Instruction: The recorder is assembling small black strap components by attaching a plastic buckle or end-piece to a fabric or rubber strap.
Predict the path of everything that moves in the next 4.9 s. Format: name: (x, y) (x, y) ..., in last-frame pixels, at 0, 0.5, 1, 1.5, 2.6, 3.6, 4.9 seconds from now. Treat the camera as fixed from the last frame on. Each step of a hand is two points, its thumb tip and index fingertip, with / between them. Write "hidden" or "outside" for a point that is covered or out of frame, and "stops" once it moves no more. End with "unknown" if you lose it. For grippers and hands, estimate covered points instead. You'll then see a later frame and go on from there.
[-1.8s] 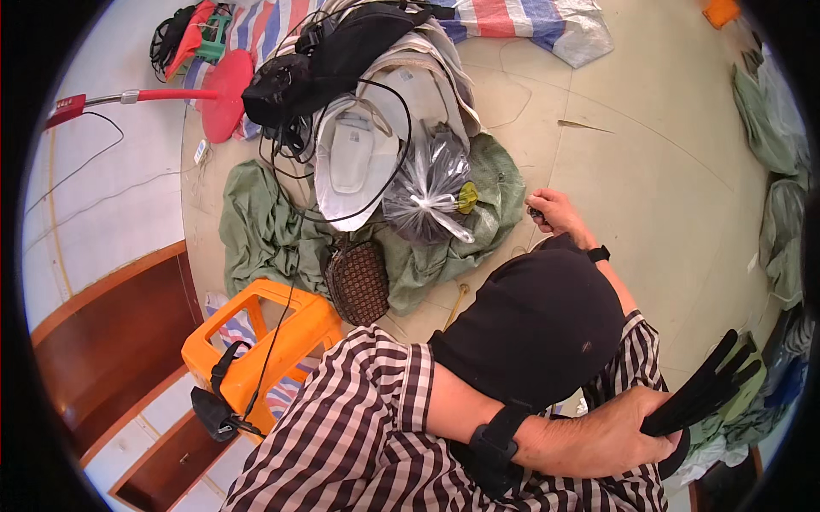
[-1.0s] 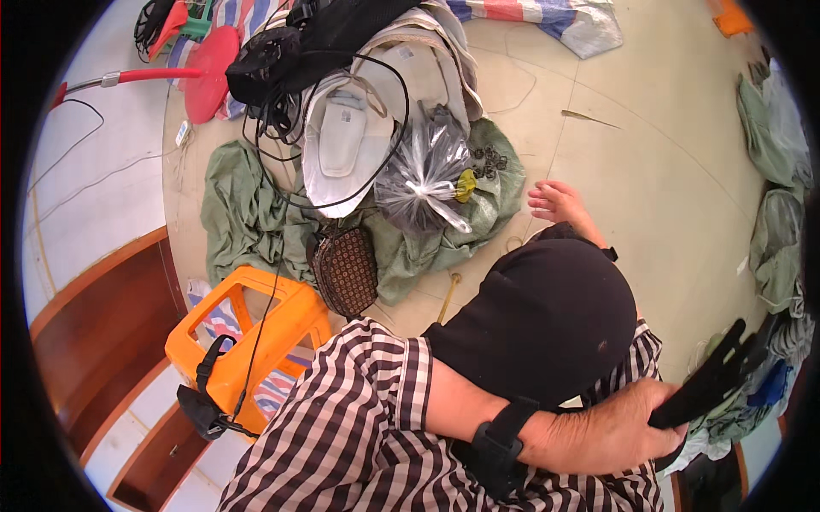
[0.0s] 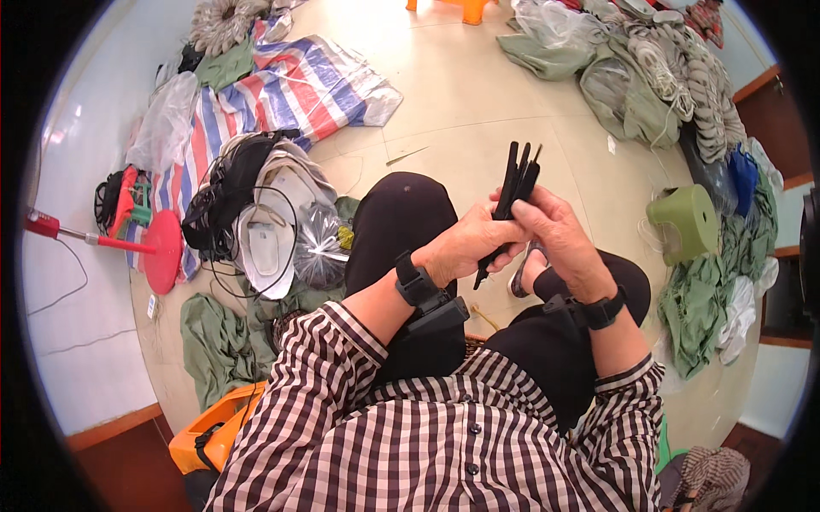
bundle of black straps: (509, 198) (531, 210) (533, 217) (507, 210) (489, 224) (341, 222) (361, 293)
single black strap: hidden hidden hidden (543, 192) (521, 198) (544, 195) (537, 202)
left hand: (531, 229)/(524, 234) (521, 210)/(541, 229) (529, 223)/(546, 233) (516, 223)/(527, 218) (489, 231)/(504, 241) (351, 243)/(358, 242) (355, 302)/(353, 301)
right hand: (519, 202)/(501, 202) (539, 184)/(507, 199) (551, 185)/(516, 203) (536, 196)/(514, 203) (504, 214)/(503, 236) (539, 187)/(526, 198) (536, 194)/(524, 199)

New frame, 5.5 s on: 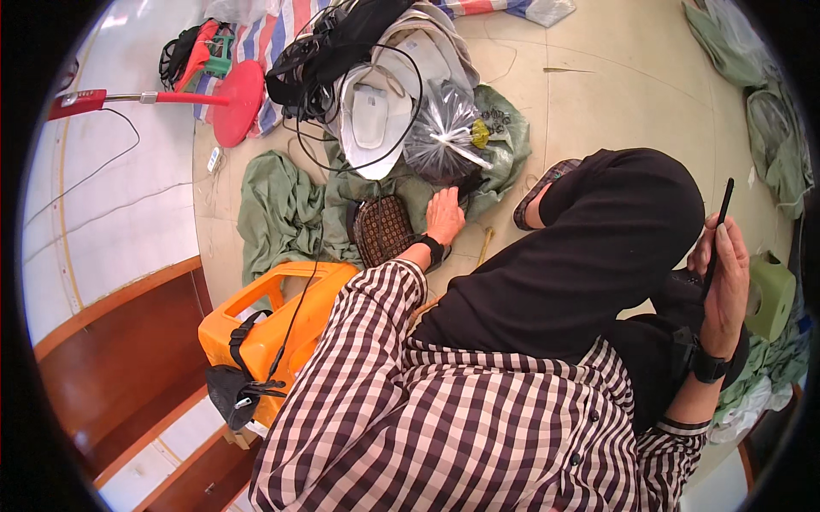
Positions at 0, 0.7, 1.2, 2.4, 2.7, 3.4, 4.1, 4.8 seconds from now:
single black strap: (719, 233) (713, 235) (714, 236) (723, 259) (722, 264) (717, 249) (729, 244) (764, 273)
small metal buckle: hidden hidden hidden hidden hidden hidden (586, 57) (678, 142)
left hand: (457, 208)/(455, 190) (440, 147)/(453, 133) (432, 151)/(441, 137) (492, 127)/(491, 127) (493, 129)/(492, 126) (493, 136)/(492, 136) (582, 46)/(590, 42) (758, 247)/(754, 266)
right hand: (721, 226)/(709, 218) (716, 231)/(702, 225) (718, 230)/(702, 226) (728, 257)/(711, 267) (727, 257)/(711, 265) (723, 247)/(706, 254) (734, 239)/(719, 232) (777, 265)/(771, 263)

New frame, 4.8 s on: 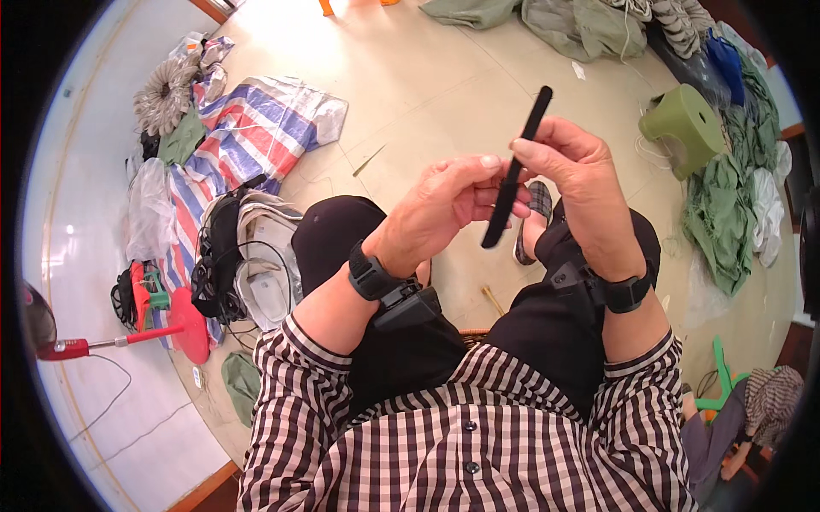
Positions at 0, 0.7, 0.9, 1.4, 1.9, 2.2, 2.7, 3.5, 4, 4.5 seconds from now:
single black strap: (518, 166) (439, 171) (446, 171) (434, 178) (432, 165) (431, 156) (468, 219) (437, 187) (436, 189) (425, 180)
small metal buckle: (365, 182) (471, 183) (475, 184) (497, 180) hidden hidden hidden hidden (481, 219) (473, 205)
left hand: (490, 158)/(522, 169) (461, 178)/(470, 152) (464, 178)/(474, 150) (440, 160)/(471, 159) unknown
right hand: (523, 141)/(519, 147) (483, 183)/(476, 169) (483, 191)/(478, 173) (505, 163)/(510, 166) (476, 202)/(477, 210) (467, 206)/(464, 212) (496, 208)/(505, 201) (490, 201)/(489, 193) (478, 225)/(475, 184) (478, 226)/(481, 194)

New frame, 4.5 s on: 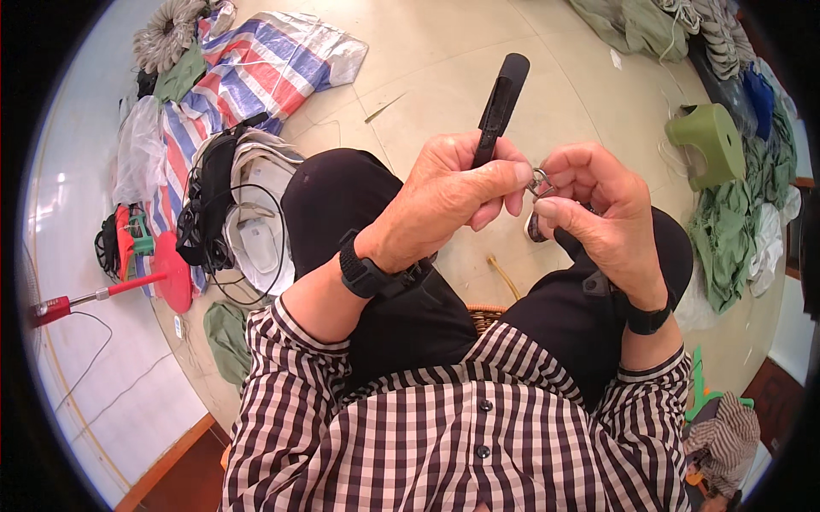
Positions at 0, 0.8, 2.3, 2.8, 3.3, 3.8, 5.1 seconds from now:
single black strap: (488, 141) (483, 136) (485, 142) (482, 142) (532, 167) (533, 187) (539, 207)
small metal buckle: (538, 180) (541, 171) (532, 184) (535, 176) (583, 148) (589, 154) (576, 188)
left hand: (524, 167)/(527, 178) (515, 159)/(524, 175) (517, 158)/(522, 174) (511, 158)/(522, 166) (523, 175)/(546, 182) (530, 178)/(537, 210) (535, 201)/(535, 232)
right hand: (539, 205)/(547, 170) (541, 189)/(548, 160) (541, 195)/(540, 169) (545, 188)/(541, 163) (593, 154)/(587, 132) (606, 156)/(586, 138) (591, 182)/(574, 168)

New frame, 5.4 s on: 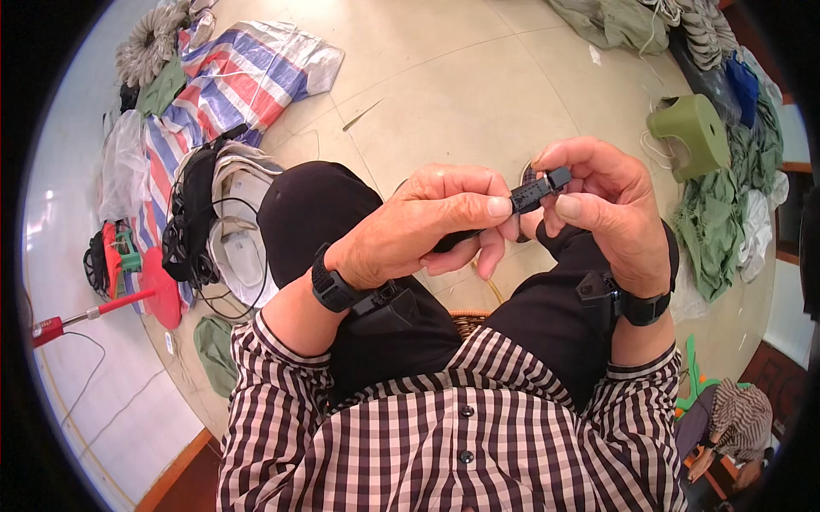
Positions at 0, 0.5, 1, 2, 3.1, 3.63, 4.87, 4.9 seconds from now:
single black strap: (510, 205) (512, 211) (508, 196) (518, 205) (512, 204) (518, 215) (522, 245) (523, 242)
small metal buckle: (548, 182) (519, 210) (515, 192) (520, 201) (512, 204) (530, 216) (545, 249) (544, 247)
left hand: (503, 195)/(509, 233) (511, 205)/(510, 238) (505, 186)/(505, 215) (509, 204)/(517, 227) (493, 198)/(488, 214) (493, 196)/(497, 227) (487, 220)/(500, 259) (485, 219)/(502, 258)
right hand: (558, 195)/(542, 164) (525, 222)/(520, 191) (516, 202)/(515, 180) (528, 213)/(517, 185) (511, 218)/(508, 191) (520, 235)/(524, 201) (533, 263)/(546, 233) (533, 263)/(545, 234)

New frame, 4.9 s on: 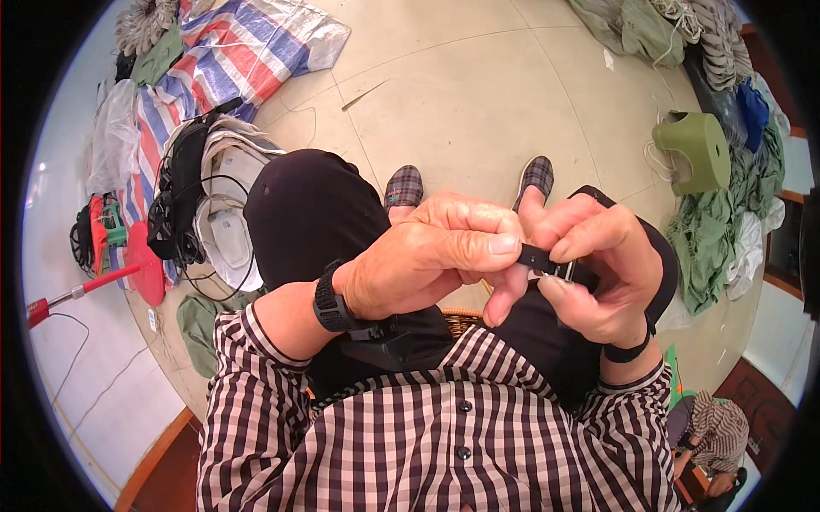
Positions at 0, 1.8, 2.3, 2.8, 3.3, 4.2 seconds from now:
single black strap: (543, 261) (535, 289) (532, 273) (533, 268) (526, 256) (528, 255)
small metal buckle: (564, 268) (553, 287) (547, 270) (553, 260) (547, 248) (546, 253)
left hand: (509, 234)/(519, 275) (518, 281)/(507, 305) (514, 259)/(511, 291) (515, 252)/(527, 291) (509, 237)/(519, 278) (510, 236)/(518, 271)
right hand: (548, 281)/(568, 256) (542, 305)/(550, 278) (536, 288)/(545, 257) (549, 277)/(546, 249) (551, 256)/(539, 238) (540, 269)/(541, 234)

